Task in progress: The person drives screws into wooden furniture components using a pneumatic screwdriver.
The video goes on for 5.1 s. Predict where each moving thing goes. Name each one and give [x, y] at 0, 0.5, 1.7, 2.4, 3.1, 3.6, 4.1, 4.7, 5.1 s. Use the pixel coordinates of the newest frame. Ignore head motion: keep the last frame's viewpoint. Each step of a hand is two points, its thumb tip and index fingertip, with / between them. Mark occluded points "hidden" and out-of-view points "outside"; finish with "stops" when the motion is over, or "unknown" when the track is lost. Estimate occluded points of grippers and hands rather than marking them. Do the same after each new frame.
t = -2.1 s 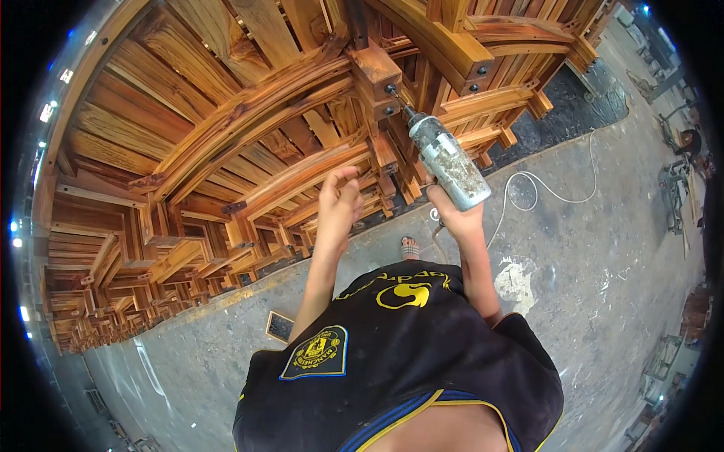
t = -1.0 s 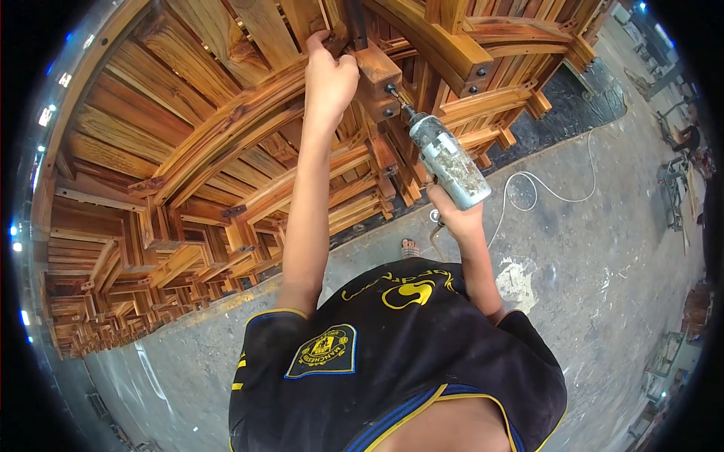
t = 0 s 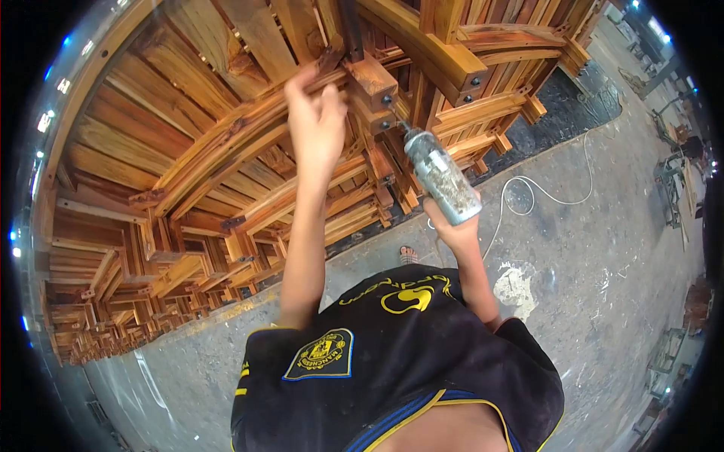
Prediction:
silver pneumatic screwdriver: [441, 176] [404, 243] [415, 263] [446, 248] [483, 246] [483, 252] [483, 249] [475, 245] [474, 245]
handful of black screws: hidden hidden hidden hidden [421, 215] [403, 217] [403, 217] [395, 212] [400, 209]
left hand: [334, 91]/[319, 79] [362, 242]/[367, 254] [358, 200]/[363, 216] [401, 178]/[401, 197] [429, 196]/[441, 186] [405, 201]/[419, 201] [409, 194]/[418, 197] [398, 194]/[408, 188] [399, 181]/[413, 192]
right hand: [429, 201]/[430, 187] [399, 271]/[421, 240] [412, 289]/[415, 276] [438, 276]/[442, 259] [462, 270]/[461, 249] [464, 276]/[466, 253] [465, 274]/[466, 251] [459, 269]/[460, 249] [462, 268]/[462, 248]

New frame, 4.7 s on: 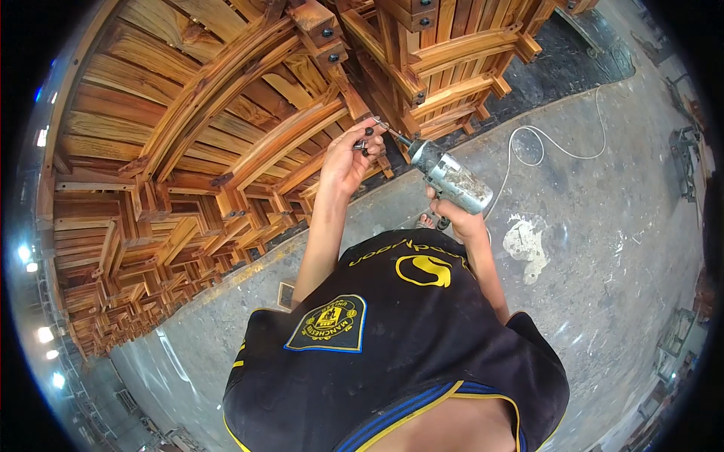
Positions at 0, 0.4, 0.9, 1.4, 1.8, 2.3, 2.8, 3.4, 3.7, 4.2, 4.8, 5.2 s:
silver pneumatic screwdriver: [450, 177] [450, 178] [450, 176] [456, 101] [463, 2] outside outside outside hidden hidden hidden hidden
black-capped screw: [370, 131] [366, 124] [379, 114] [335, 3] outside hidden hidden hidden hidden hidden hidden hidden
left hand: [362, 128]/[375, 122] [357, 113]/[375, 124] [373, 103]/[388, 115] outside/[362, 7] outside unknown
right hand: [435, 205]/[433, 182] [438, 204]/[436, 181] [439, 202]/[437, 186] [427, 136]/[433, 113] [425, 48]/[429, 25] outside outside outside outside outside outside outside

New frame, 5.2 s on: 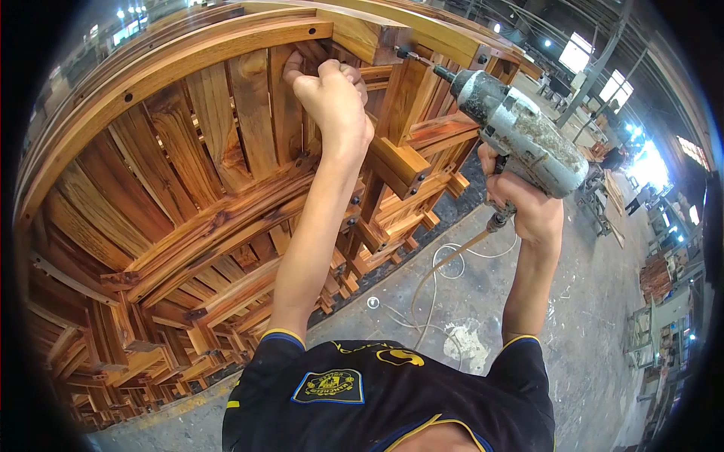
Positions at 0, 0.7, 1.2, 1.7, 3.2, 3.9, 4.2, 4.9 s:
silver pneumatic screwdriver: [519, 132] [513, 129] [512, 125] [513, 124] [502, 109] [293, 364] [240, 412] [240, 426]
handful of black screws: hidden hidden hidden hidden [324, 392] [259, 413] [207, 406] [220, 413]
black-capped screw: [403, 52] [391, 52] [376, 58] [372, 57] [403, 56] [323, 90] hidden hidden
left hand: [337, 64]/[311, 52] [337, 69]/[311, 55] [329, 79]/[304, 60] [354, 289]/[362, 277] [325, 378]/[330, 366] [248, 398]/[255, 390] [201, 396]/[212, 389] [217, 406]/[224, 395]
right hand: [497, 187]/[491, 155] [490, 184]/[486, 149] [483, 179]/[483, 147] [485, 176]/[482, 144] [480, 158]/[478, 136] [297, 395]/[282, 370] [243, 435]/[233, 412] [243, 446]/[233, 429]

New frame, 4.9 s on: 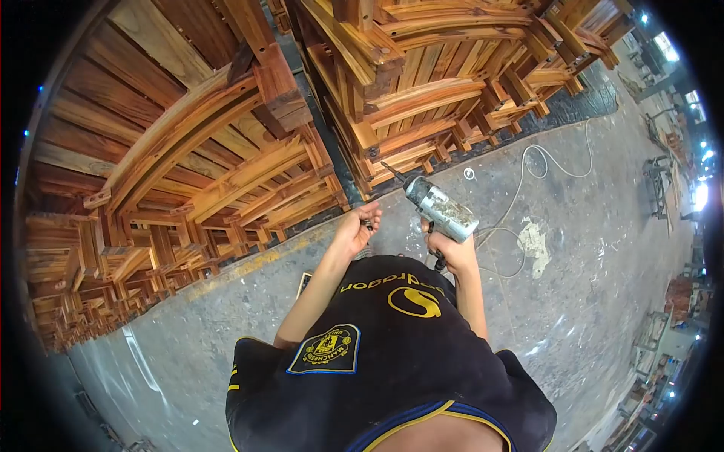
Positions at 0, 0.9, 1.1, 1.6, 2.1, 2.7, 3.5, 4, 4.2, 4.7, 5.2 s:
silver pneumatic screwdriver: [440, 209] [437, 208] [442, 218] [453, 212] [471, 207] [468, 209] [440, 214] [439, 204] [431, 192] [427, 183] [421, 174]
handful of black screws: [366, 224] [365, 202] [370, 186] [385, 183] [395, 186] [380, 190] [376, 165] hidden hidden hidden hidden
black-capped screw: hidden hidden hidden hidden hidden hidden [380, 156] [386, 138] [387, 123] [387, 100] [387, 97]
left hand: [369, 213]/[377, 202] [369, 177]/[380, 182] [372, 159]/[383, 167] [397, 146]/[404, 162] [395, 170]/[404, 163] [373, 164]/[388, 180] [378, 142]/[389, 155] [384, 129]/[397, 138] [386, 113]/[399, 125] [381, 102]/[401, 105] [382, 102]/[400, 101]
right hand: [431, 240]/[428, 215] [431, 233]/[426, 217] [433, 240]/[429, 218] [442, 238]/[440, 214] [448, 231]/[451, 209] [448, 235]/[449, 207] [429, 239]/[429, 217] [425, 228]/[425, 210] [420, 216]/[424, 197] unknown

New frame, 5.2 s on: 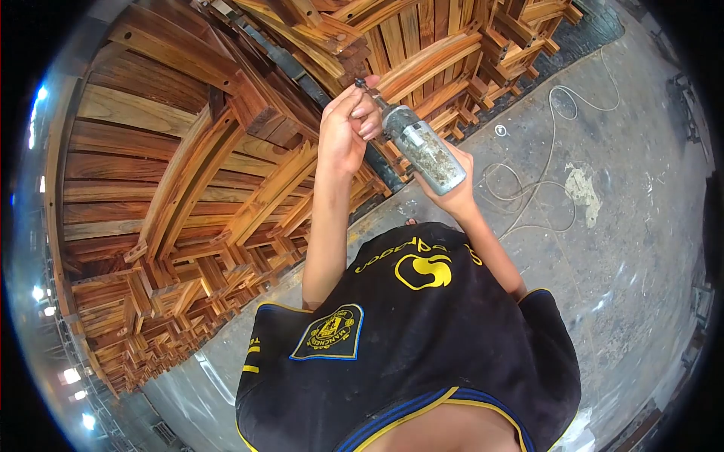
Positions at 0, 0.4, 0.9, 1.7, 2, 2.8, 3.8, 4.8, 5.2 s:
silver pneumatic screwdriver: [422, 149] [421, 148] [421, 145] [427, 136] stops
left hand: [357, 89]/[377, 81] [343, 107]/[343, 90] [339, 89]/[315, 72] [340, 89]/[314, 73] [341, 89]/[314, 73] [338, 87]/[314, 70] [345, 83]/[319, 60] [341, 86]/[313, 63] [346, 83]/[313, 62]

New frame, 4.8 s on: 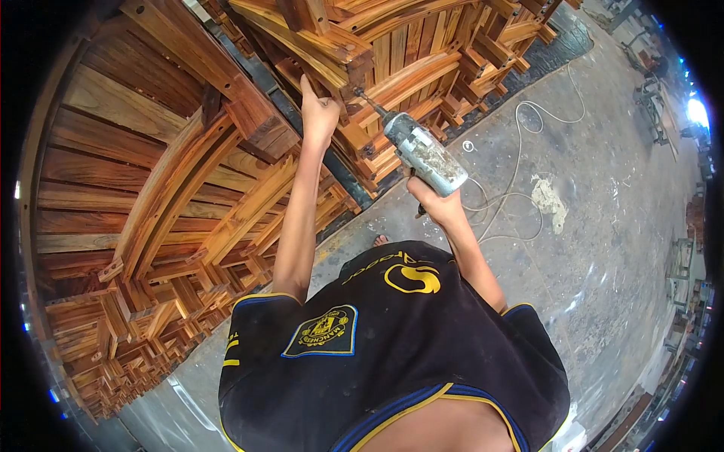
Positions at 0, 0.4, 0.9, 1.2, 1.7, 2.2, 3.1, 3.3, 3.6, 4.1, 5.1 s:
silver pneumatic screwdriver: [424, 154] [424, 153] [426, 155] [425, 156] [426, 156] [434, 164] [437, 172] [435, 169] [436, 174] [426, 167] [422, 186]
left hand: [334, 100]/[305, 75] [337, 97]/[305, 74] [339, 99]/[309, 75] [340, 95]/[308, 75] [331, 97]/[304, 76] [299, 50]/[304, 52] [305, 68]/[312, 68] [304, 69]/[310, 68] [304, 71]/[311, 70] [304, 70]/[311, 68] [379, 191]/[383, 192]
right hand: [409, 181]/[408, 160] [407, 180]/[407, 160] [409, 182]/[408, 162] [412, 183]/[408, 169] [412, 185]/[409, 171] [413, 189]/[411, 181] [409, 194]/[407, 188] [408, 189]/[407, 185] [412, 196]/[410, 188] [404, 191]/[402, 183] [414, 211]/[418, 191]

